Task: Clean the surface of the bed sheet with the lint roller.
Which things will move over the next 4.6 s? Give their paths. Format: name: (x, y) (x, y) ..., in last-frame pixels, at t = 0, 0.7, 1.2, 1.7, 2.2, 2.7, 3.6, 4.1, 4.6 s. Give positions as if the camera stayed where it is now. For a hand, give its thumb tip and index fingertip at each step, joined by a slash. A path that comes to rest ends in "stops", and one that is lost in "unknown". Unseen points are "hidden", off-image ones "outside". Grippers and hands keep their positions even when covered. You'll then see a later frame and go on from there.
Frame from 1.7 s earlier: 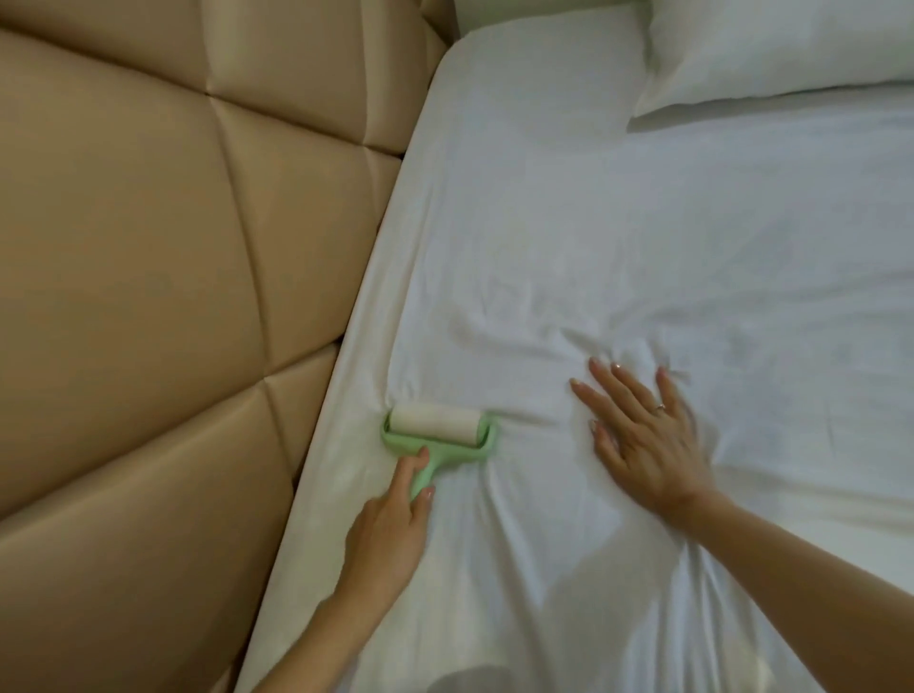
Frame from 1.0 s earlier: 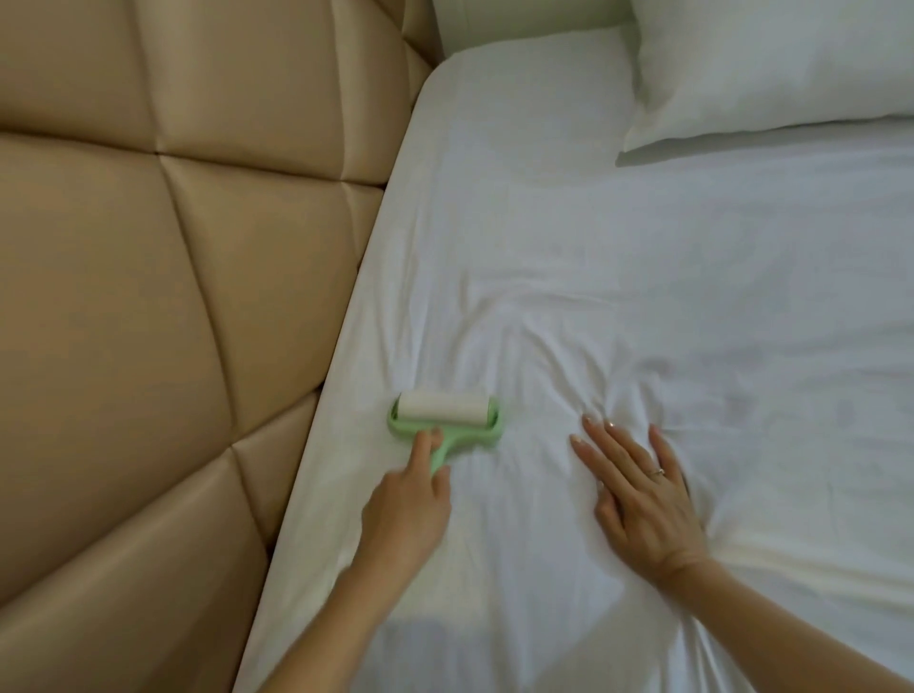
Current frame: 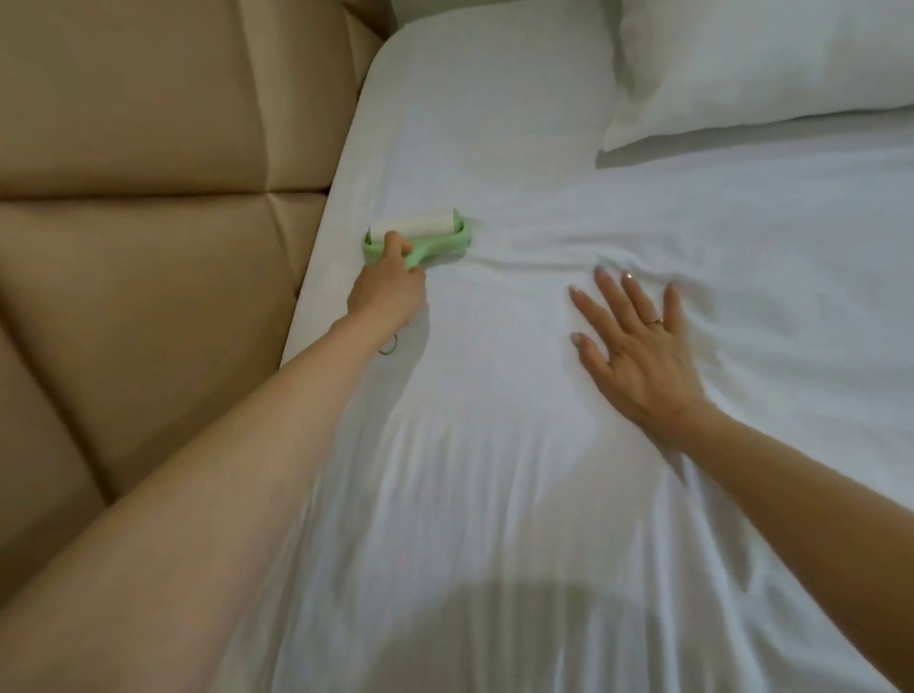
green lint roller: (416, 242) (572, 287) (479, 426) (363, 290) (295, 362) (316, 302) (300, 422) (302, 481) (290, 560)
left hand: (410, 268)/(407, 253) (546, 323)/(550, 294) (475, 472)/(481, 443) (360, 320)/(357, 301) (298, 414)/(292, 384) (313, 344)/(308, 316) (302, 478)/(298, 439) (291, 538)/(293, 496) (275, 597)/(287, 572)
right hand: (584, 336)/(585, 290) (650, 314)/(646, 273) (642, 312)/(643, 273) (411, 363)/(423, 309) (521, 264)/(555, 224) (685, 309)/(706, 267) (678, 386)/(717, 342) (552, 487)/(560, 430) (590, 476)/(592, 417)

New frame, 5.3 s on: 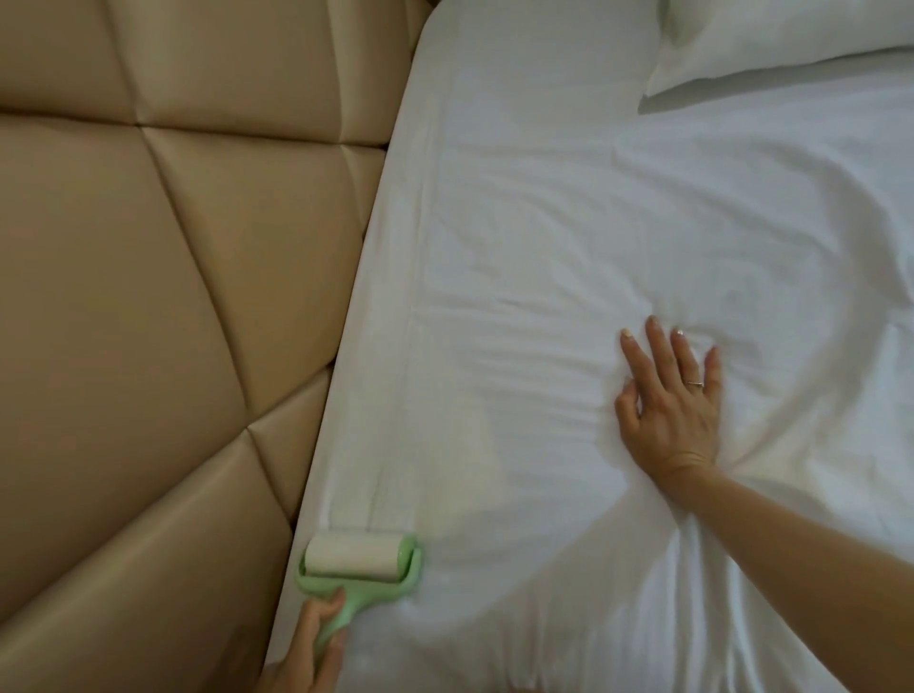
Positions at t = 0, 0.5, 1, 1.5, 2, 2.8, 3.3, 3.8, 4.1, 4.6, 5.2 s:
green lint roller: (358, 576) (387, 279) (367, 439) (415, 245) (407, 294) (487, 244) (473, 349) (509, 191) (476, 346) (429, 568) (495, 285)
left hand: (338, 617)/(368, 566) (380, 297)/(379, 293) (352, 476)/(365, 450) (407, 264)/(402, 257) (401, 317)/(397, 306) (482, 260)/(480, 253) (468, 376)/(474, 361) (504, 208)/(499, 204) (474, 374)/(474, 357) (409, 607)/(405, 548) (493, 308)/(485, 296)
right hand: (635, 384)/(631, 335) (636, 383)/(632, 333) (635, 383)/(632, 335) (637, 384)/(634, 335) (634, 383)/(631, 336) (697, 251)/(706, 209) (697, 248)/(705, 207) (674, 297)/(668, 257) (675, 296)/(667, 257) (657, 301)/(654, 254) (647, 347)/(643, 303)

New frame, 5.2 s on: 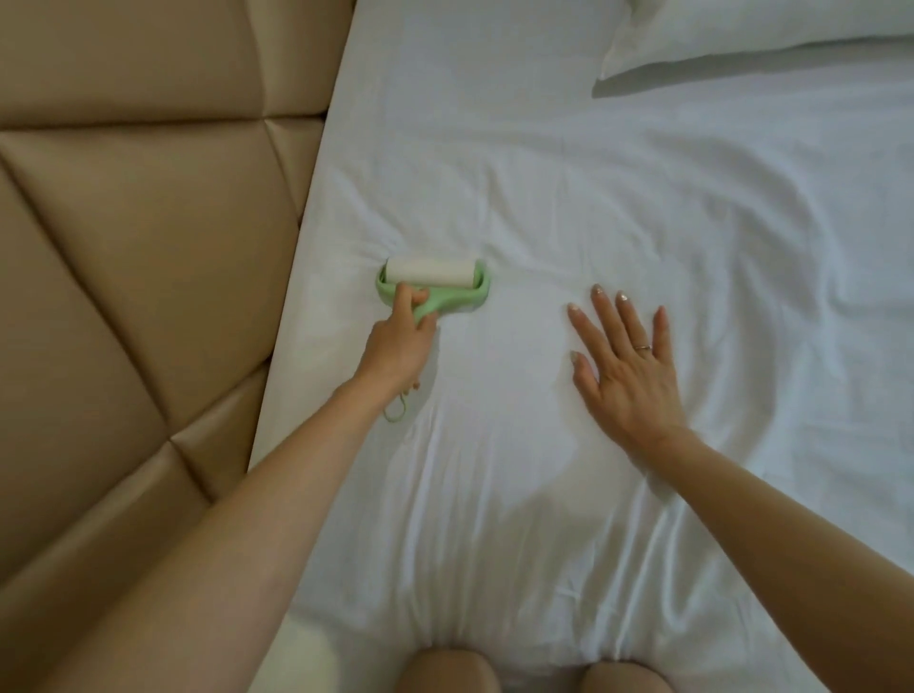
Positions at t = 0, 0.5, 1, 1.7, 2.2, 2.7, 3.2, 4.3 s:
green lint roller: (431, 289) (374, 628) (508, 584) (523, 628) (578, 363) (535, 588) (564, 492) (561, 266)
left hand: (427, 314)/(423, 298) (301, 607)/(265, 590) (508, 635)/(479, 577) (530, 652)/(510, 592) (578, 385)/(566, 362) (543, 626)/(513, 567) (571, 530)/(548, 484) (556, 278)/(547, 272)
right hand: (581, 356)/(580, 310) (630, 368)/(631, 319) (592, 470)/(589, 417) (737, 494)/(737, 432) (736, 489)/(736, 426) (741, 491)/(737, 428) stops

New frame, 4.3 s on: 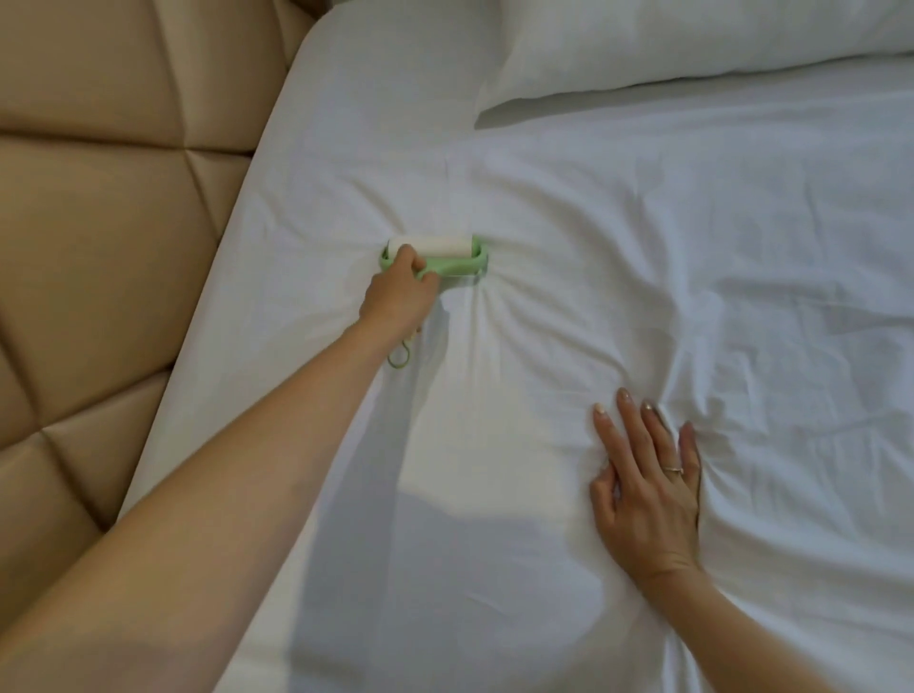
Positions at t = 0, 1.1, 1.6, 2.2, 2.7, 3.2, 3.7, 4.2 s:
green lint roller: (434, 261) (474, 186) (403, 406) (444, 269) (536, 272) (573, 229) (562, 333) (599, 163)
left hand: (427, 271)/(424, 269) (457, 189)/(448, 187) (393, 437)/(394, 427) (444, 304)/(439, 285) (535, 295)/(532, 284) (579, 263)/(567, 242) (567, 362)/(560, 344) (602, 185)/(590, 172)
right hand: (610, 467)/(605, 406) (610, 467)/(606, 408) (612, 454)/(609, 398) (609, 228)/(613, 193) (671, 214)/(696, 168) (742, 263)/(749, 222) (753, 271)/(751, 220) (761, 271)/(760, 221)

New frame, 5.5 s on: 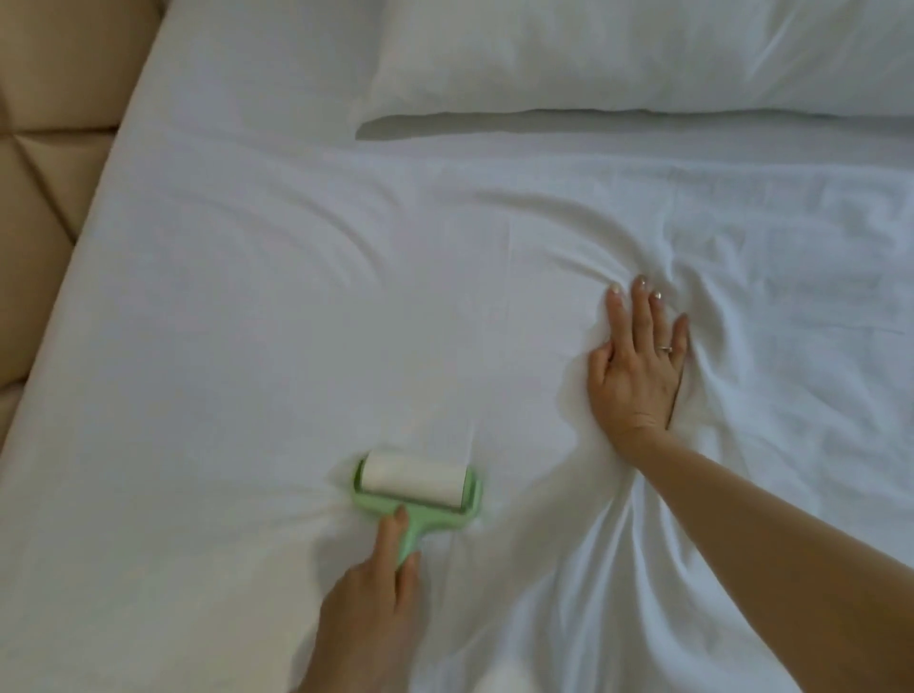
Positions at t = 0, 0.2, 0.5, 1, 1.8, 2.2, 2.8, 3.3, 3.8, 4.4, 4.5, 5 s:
green lint roller: (416, 500) (411, 507) (443, 348) (252, 634) (363, 527) outside (352, 690) (379, 533) outside (428, 483) (422, 518) outside
left hand: (418, 540)/(404, 489) (406, 533)/(401, 477) (445, 377)/(432, 343) outside (367, 557)/(364, 533) outside outside/(349, 689) (378, 559)/(370, 535) outside (439, 513)/(416, 507) (428, 562)/(405, 532) outside
right hand: (609, 345)/(619, 293) (610, 344)/(619, 292) (617, 340)/(621, 289) (441, 442)/(454, 386) (566, 535)/(576, 475) (567, 531)/(576, 470) (570, 523)/(578, 463) stops

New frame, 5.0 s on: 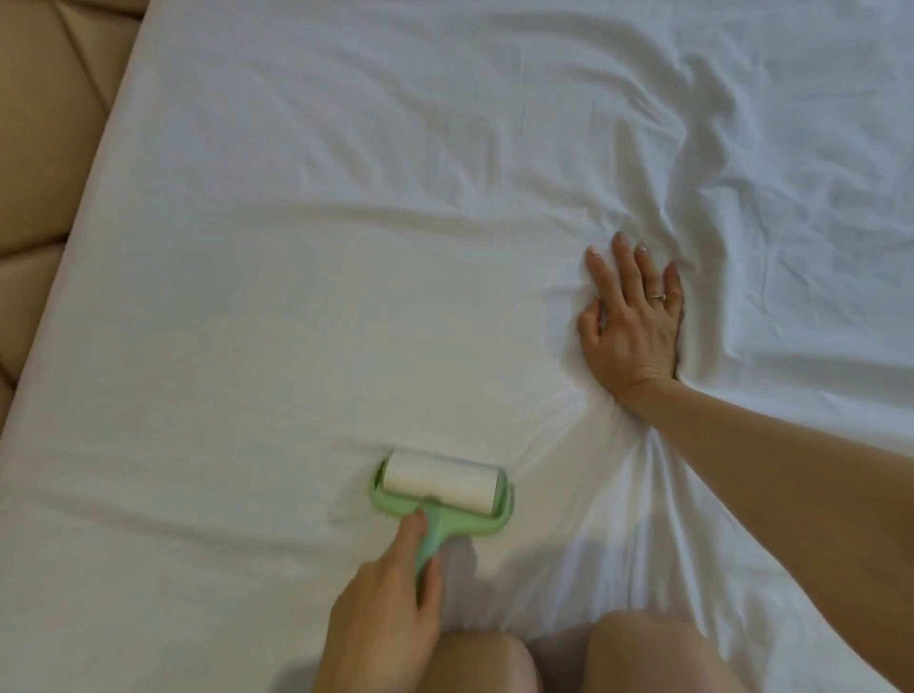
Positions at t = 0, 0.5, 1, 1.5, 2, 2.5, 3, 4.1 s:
green lint roller: (440, 504) (493, 260) (434, 502) (484, 306) (422, 466) (445, 564) (438, 359) (502, 438)
left hand: (454, 536)/(432, 484) (492, 271)/(487, 269) (436, 522)/(430, 472) (488, 326)/(476, 306) (423, 513)/(414, 481) (466, 605)/(431, 528) (440, 394)/(431, 367) (506, 473)/(490, 430)
right hand: (594, 305)/(597, 252) (594, 306)/(596, 253) (595, 304)/(597, 255) (600, 304)/(597, 257) (691, 329)/(699, 276) (596, 355)/(601, 305) (735, 402)/(756, 349) (772, 382)/(813, 329)

